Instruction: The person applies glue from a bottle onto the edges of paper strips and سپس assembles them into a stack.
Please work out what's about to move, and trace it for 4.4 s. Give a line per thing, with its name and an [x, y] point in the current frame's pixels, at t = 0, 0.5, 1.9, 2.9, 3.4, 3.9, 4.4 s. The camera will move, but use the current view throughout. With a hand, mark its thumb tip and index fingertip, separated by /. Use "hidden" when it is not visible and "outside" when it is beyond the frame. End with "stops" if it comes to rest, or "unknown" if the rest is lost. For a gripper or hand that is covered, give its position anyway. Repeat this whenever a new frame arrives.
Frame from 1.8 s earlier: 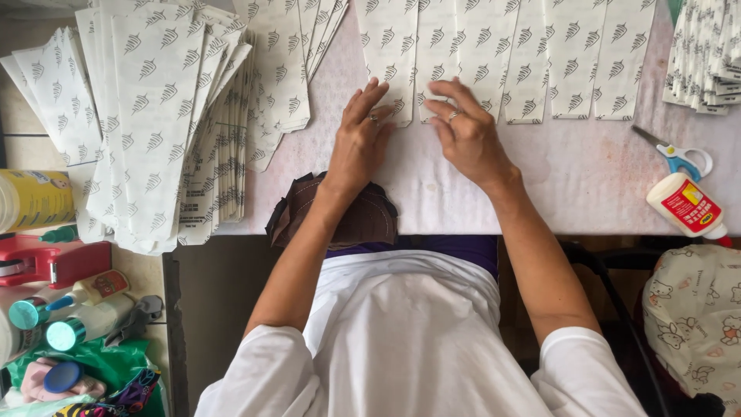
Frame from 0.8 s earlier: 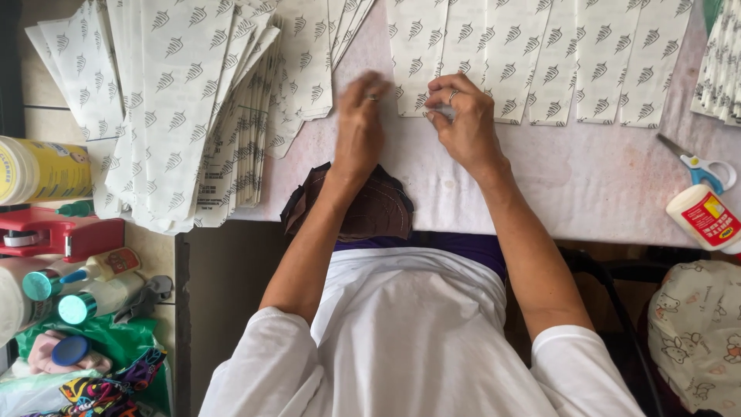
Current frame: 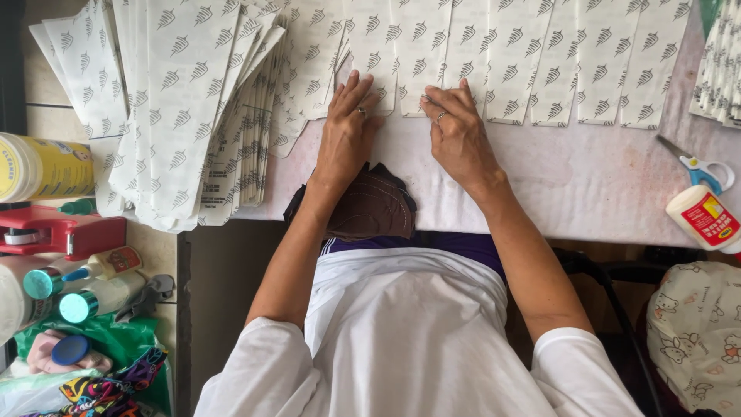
white printed paper strip: [313, 53] [313, 53] [315, 49] [326, 53] [330, 55] [332, 53] [355, 53]
left hand: [379, 117]/[379, 93] [381, 120]/[381, 106] [315, 82]/[319, 90] [338, 120]/[340, 101] [331, 120]/[332, 107] [337, 112]/[330, 107] [330, 114]/[349, 96]
right hand: [437, 116]/[421, 100] [392, 120]/[393, 109] [390, 109]/[387, 105] [340, 125]/[342, 102] [347, 118]/[344, 105] [345, 109]/[350, 112] [379, 108]/[361, 93]

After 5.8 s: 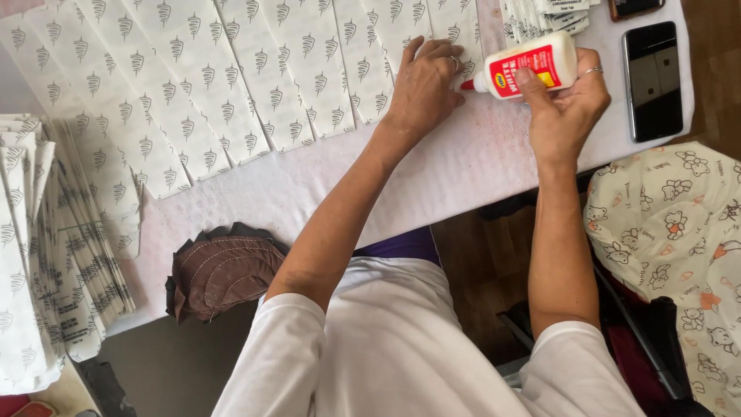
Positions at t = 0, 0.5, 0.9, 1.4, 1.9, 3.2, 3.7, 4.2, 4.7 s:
white glue bottle with red label: [527, 67] [534, 67] [529, 69] [560, 74] [487, 80] [479, 86] [398, 103] [421, 100] [449, 99]
left hand: [458, 99]/[459, 71] [460, 101]/[459, 71] [451, 77]/[458, 73] [445, 65]/[454, 57] [411, 113]/[415, 85] [360, 89]/[360, 102] [379, 134]/[371, 94] [373, 114]/[372, 95] [343, 93]/[355, 84]
right hand: [517, 70]/[546, 57] [528, 65]/[555, 57] [526, 66]/[552, 58] [569, 65]/[586, 71] [487, 74]/[514, 68] [488, 79]/[511, 76] [406, 99]/[428, 85] [428, 95]/[451, 88] [465, 87]/[488, 78]

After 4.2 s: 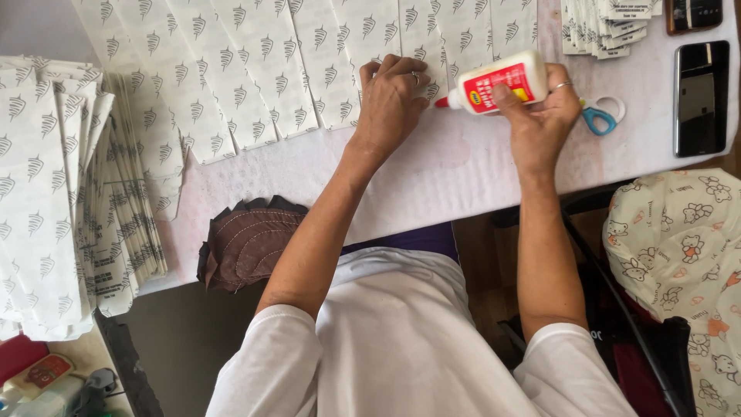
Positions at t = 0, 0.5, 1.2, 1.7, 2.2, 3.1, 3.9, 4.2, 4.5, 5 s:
white glue bottle with red label: [499, 85] [527, 85] [418, 93] [438, 92] [466, 88] [403, 93] [368, 99] [322, 103] [346, 100] [328, 105]
left hand: [422, 102]/[425, 83] [400, 78]/[414, 70] [381, 132]/[377, 95] [373, 97]/[377, 98] [321, 103]/[330, 116] [337, 122]/[336, 116] [293, 130]/[293, 122] [306, 149]/[294, 112] [304, 139]/[295, 113] [278, 123]/[292, 118]
right hand: [492, 85]/[516, 80] [529, 81]/[553, 74] [412, 96]/[433, 76] [432, 92]/[452, 81] [467, 84]/[490, 81] [397, 94]/[418, 80] [365, 100]/[384, 88] [316, 106]/[333, 87] [340, 100]/[357, 82] [324, 106]/[338, 87]

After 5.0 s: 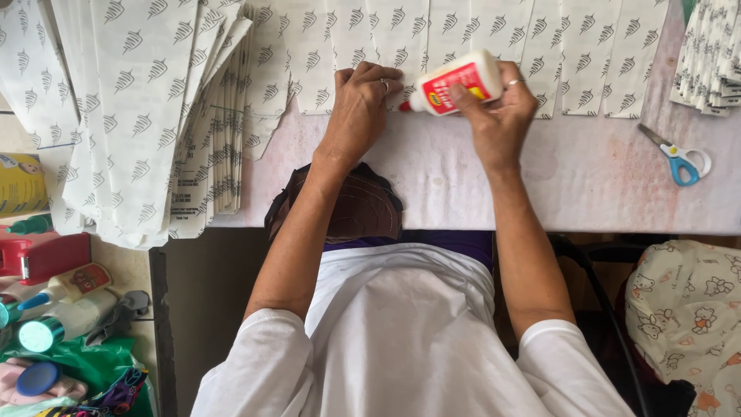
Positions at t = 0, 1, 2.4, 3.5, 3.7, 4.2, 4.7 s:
white glue bottle with red label: [456, 86] [408, 83] [357, 81] [366, 83] [345, 82] [570, 116] outside
white printed paper strip: [311, 47] [311, 47] [311, 47] [311, 47] [311, 47] [323, 35] [351, 22]
left hand: [385, 93]/[400, 92] [361, 122]/[358, 93] [306, 98]/[308, 95] [318, 109]/[309, 97] [300, 98]/[309, 95] [297, 100]/[319, 98] [597, 119]/[605, 109]
right hand: [453, 85]/[471, 71] [407, 80]/[422, 69] [355, 80]/[377, 68] [367, 83]/[386, 67] [344, 83]/[359, 68] [584, 109]/[620, 98] outside

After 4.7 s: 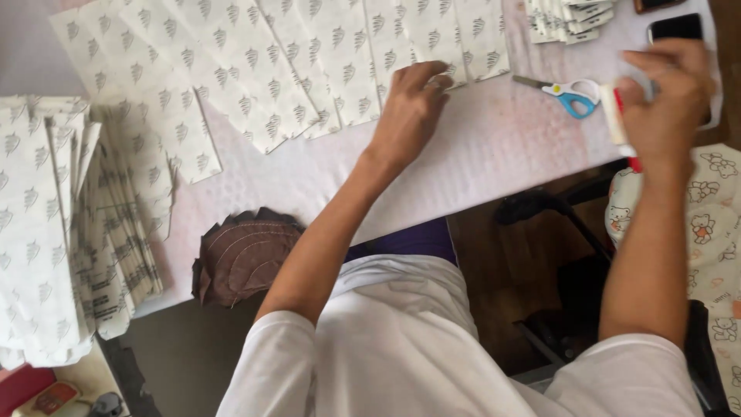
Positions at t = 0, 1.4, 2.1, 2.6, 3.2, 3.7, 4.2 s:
white glue bottle with red label: [623, 116] [604, 108] stops
white printed paper strip: [480, 28] [467, 35] [470, 38] [473, 24] [478, 30] stops
white printed paper strip: [433, 30] [433, 30] [433, 30] [433, 30] [418, 40] stops
left hand: [446, 93]/[448, 82] [446, 72]/[457, 64] [443, 77]/[455, 64] [407, 95]/[414, 75] [415, 89]/[412, 92] [408, 79]/[410, 82] [436, 83]/[405, 51]
right hand: [626, 80]/[626, 50] [482, 60]/[490, 40] [487, 58]/[488, 42] [468, 54]/[472, 38] [442, 81]/[444, 80] [438, 75]/[445, 64] [444, 70]/[446, 61]

